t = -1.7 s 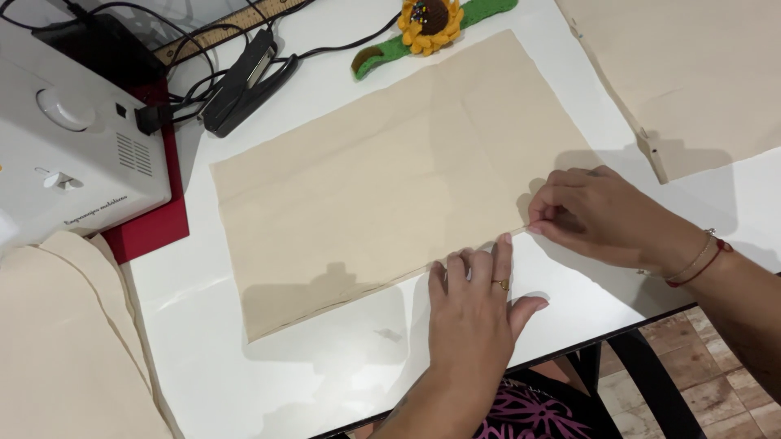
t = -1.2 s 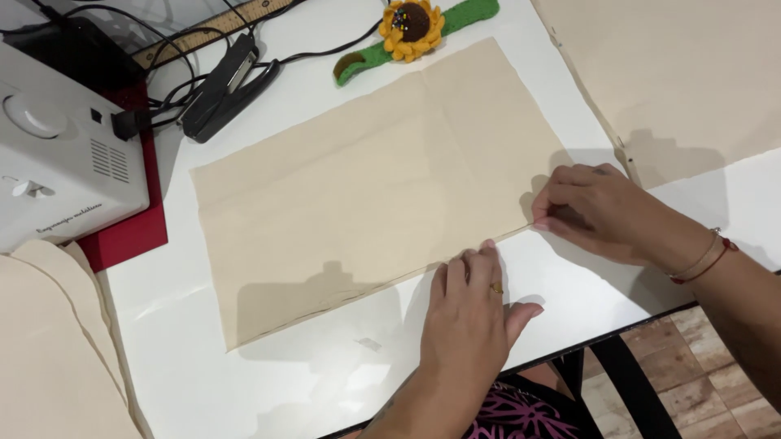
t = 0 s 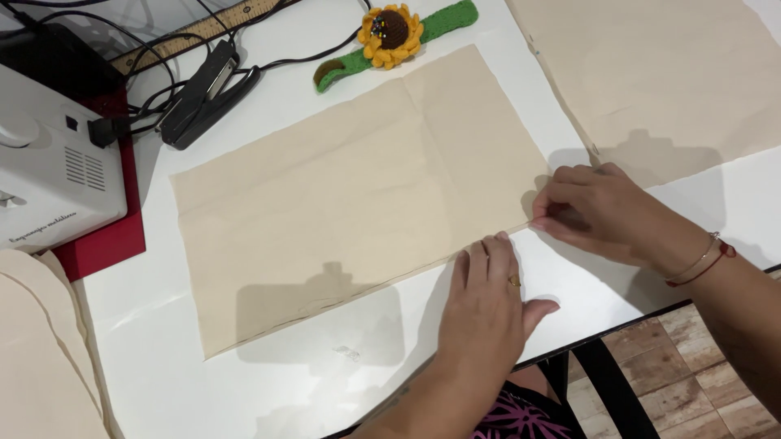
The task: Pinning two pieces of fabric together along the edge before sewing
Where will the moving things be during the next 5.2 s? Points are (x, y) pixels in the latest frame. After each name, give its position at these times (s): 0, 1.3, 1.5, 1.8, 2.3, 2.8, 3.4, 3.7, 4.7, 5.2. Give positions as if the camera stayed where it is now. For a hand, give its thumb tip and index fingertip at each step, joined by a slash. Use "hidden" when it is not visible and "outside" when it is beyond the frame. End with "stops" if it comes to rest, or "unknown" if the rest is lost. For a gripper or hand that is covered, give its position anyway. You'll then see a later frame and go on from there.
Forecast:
rectangular beige fabric piece: (364, 198) (365, 197) (363, 197) (363, 195) (359, 195) (352, 194) (352, 194) (345, 199) (357, 182) (358, 184)
left hand: (556, 301)/(495, 235) (590, 288)/(539, 214) (595, 284)/(546, 213) (591, 283)/(547, 211) (592, 279)/(544, 210) (579, 300)/(544, 228) (229, 377)/(229, 367) (238, 383)/(224, 362) (229, 347)/(227, 344) (225, 337)/(227, 341)
right hand: (542, 226)/(543, 221) (566, 213)/(573, 209) (567, 213)/(579, 210) (569, 204)/(580, 208) (587, 228)/(577, 200) (581, 215)/(572, 207) (313, 358)/(294, 347) (265, 367)/(247, 356) (265, 334)/(268, 326) (263, 328)/(270, 325)

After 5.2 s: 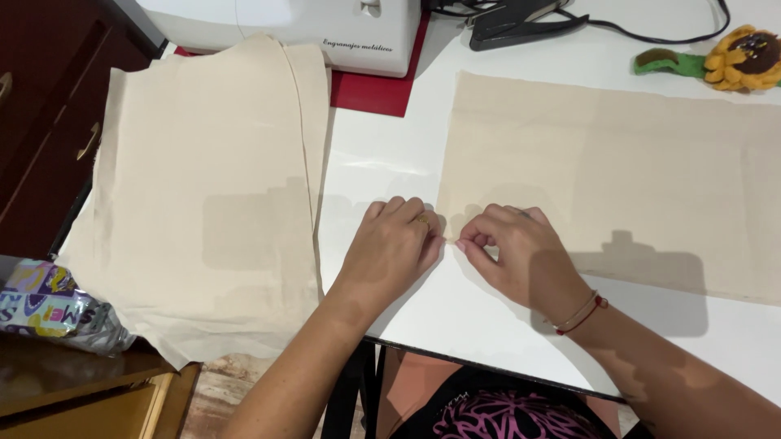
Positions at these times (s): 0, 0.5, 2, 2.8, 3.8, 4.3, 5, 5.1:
rectangular beige fabric piece: (630, 178) (630, 178) (632, 181) (599, 186) (611, 190) (609, 188) (625, 184) (629, 186)
left hand: (436, 235)/(429, 239) (431, 235)/(426, 242) (505, 323)/(488, 244) (498, 345)/(497, 252) (496, 346)/(494, 254) (496, 343)/(494, 255) stops
right hand: (465, 248)/(470, 250) (458, 247)/(474, 251) (517, 254)/(530, 257) (727, 88)/(717, 81) (751, 77)/(733, 51) (683, 114)/(678, 123) (581, 203)/(575, 198) (593, 202)/(586, 205)

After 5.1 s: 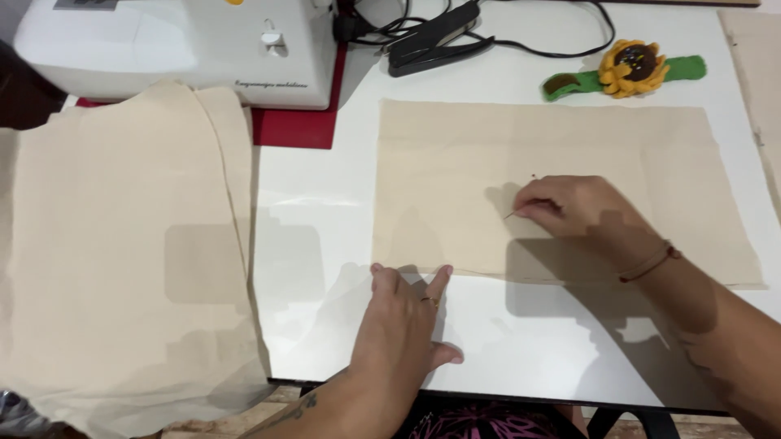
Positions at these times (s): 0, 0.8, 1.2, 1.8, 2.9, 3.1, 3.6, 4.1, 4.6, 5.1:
rectangular beige fabric piece: (556, 188) (556, 185) (555, 184) (556, 185) (548, 193) (547, 198) (539, 195) stops
yellow-headed pin: (510, 216) (466, 249) (441, 268) (425, 268) (399, 276) stops
left hand: (460, 358)/(444, 268) (469, 354)/(447, 264) (451, 329)/(409, 262) (448, 329)/(412, 264) (422, 322)/(389, 273) (414, 319)/(378, 273) (438, 338)/(417, 286) (467, 339)/(442, 280) (484, 351)/(454, 280) (503, 356)/(466, 281)
right hand: (523, 209)/(519, 211) (462, 268)/(460, 269) (458, 270)/(460, 276) (446, 260)/(463, 288) (434, 285)/(432, 274) (445, 287)/(422, 274) (543, 265)/(535, 263) (464, 288)/(470, 280) (476, 287)/(492, 288) (495, 288)/(511, 288)

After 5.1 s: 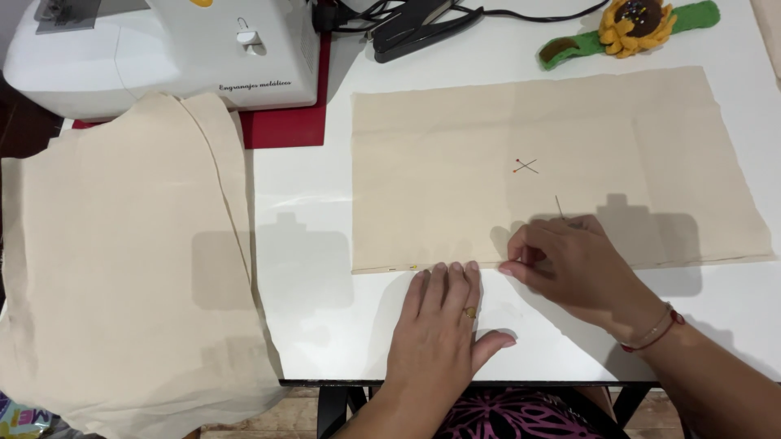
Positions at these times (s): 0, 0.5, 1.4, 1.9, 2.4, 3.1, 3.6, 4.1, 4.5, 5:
blue-headed pin: (559, 206) (559, 206) (559, 206) (559, 206) (559, 206) (549, 205) (594, 246) (583, 255) (579, 255) (575, 258)
left hand: (517, 337)/(473, 263) (536, 338)/(490, 261) (566, 332)/(536, 256) (585, 337)/(545, 255) (597, 341)/(556, 254) (607, 330)/(575, 252) (600, 322)/(568, 260) (595, 331)/(564, 263) (582, 333)/(561, 270) (583, 333)/(562, 270)
right hand: (505, 267)/(521, 266) (529, 268)/(541, 263) (573, 254)/(577, 260) (588, 256)/(600, 259) (602, 258)/(614, 264) (547, 213)/(558, 210) (604, 253)/(588, 241) (604, 259)/(595, 256) (609, 262)/(592, 255) (624, 267)/(585, 254)

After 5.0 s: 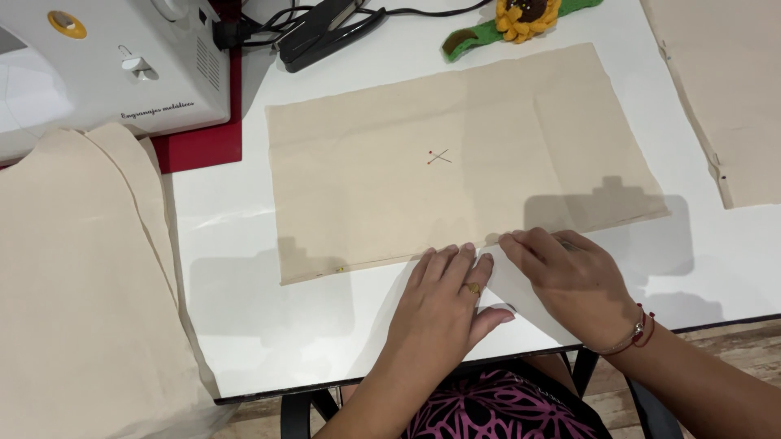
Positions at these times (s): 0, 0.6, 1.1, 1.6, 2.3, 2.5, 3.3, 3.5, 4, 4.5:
rectangular beige fabric piece: (454, 159) (457, 163) (464, 170) (449, 165) (421, 165) (421, 166) (426, 162) (428, 163) (432, 162) (434, 161)
blue-headed pin: (493, 244) (492, 240) (486, 242) (450, 251) stops
left hand: (511, 315)/(485, 257) (518, 320)/(493, 267) (523, 330)/(488, 293) (502, 309)/(474, 282) (478, 302)/(458, 264) (500, 301)/(479, 255) (539, 313)/(496, 239) (544, 312)/(501, 239) (562, 303)/(522, 237) (572, 303)/(536, 235)
right hand: (543, 246)/(506, 238) (527, 228)/(503, 238) (507, 238)/(494, 241) (514, 255)/(507, 242) (502, 258)/(500, 237) (501, 252)/(501, 240) (525, 243)/(530, 239) (527, 247)/(541, 239) (546, 239)/(551, 236) (562, 236)/(564, 233)

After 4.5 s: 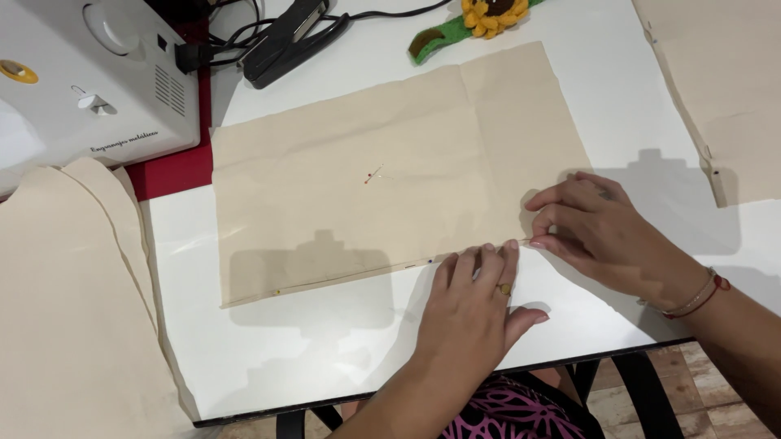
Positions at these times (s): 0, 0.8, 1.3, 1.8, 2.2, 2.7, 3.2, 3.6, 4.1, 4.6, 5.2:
dark red-headed pin: (378, 176) (378, 176) (378, 176) (378, 176) (378, 176) (378, 176) (378, 176) (378, 176) hidden hidden (414, 150)
left hand: (547, 313)/(508, 242) (569, 300)/(535, 235) (594, 307)/(544, 234) (612, 307)/(565, 229) (626, 307)/(585, 221) (633, 304)/(580, 236) (626, 297)/(581, 262) (627, 298)/(582, 262) (629, 299)/(583, 260) (628, 297)/(581, 263) (630, 299)/(584, 243)
right hand: (538, 242)/(539, 238) (576, 229)/(579, 231) (598, 230)/(596, 233) (597, 227)/(611, 212) (616, 226)/(625, 226) (426, 173)/(416, 170) (378, 172)/(389, 177) (382, 176)/(390, 177) (378, 151)/(375, 164) (382, 158)/(380, 172) (425, 144)/(422, 153)

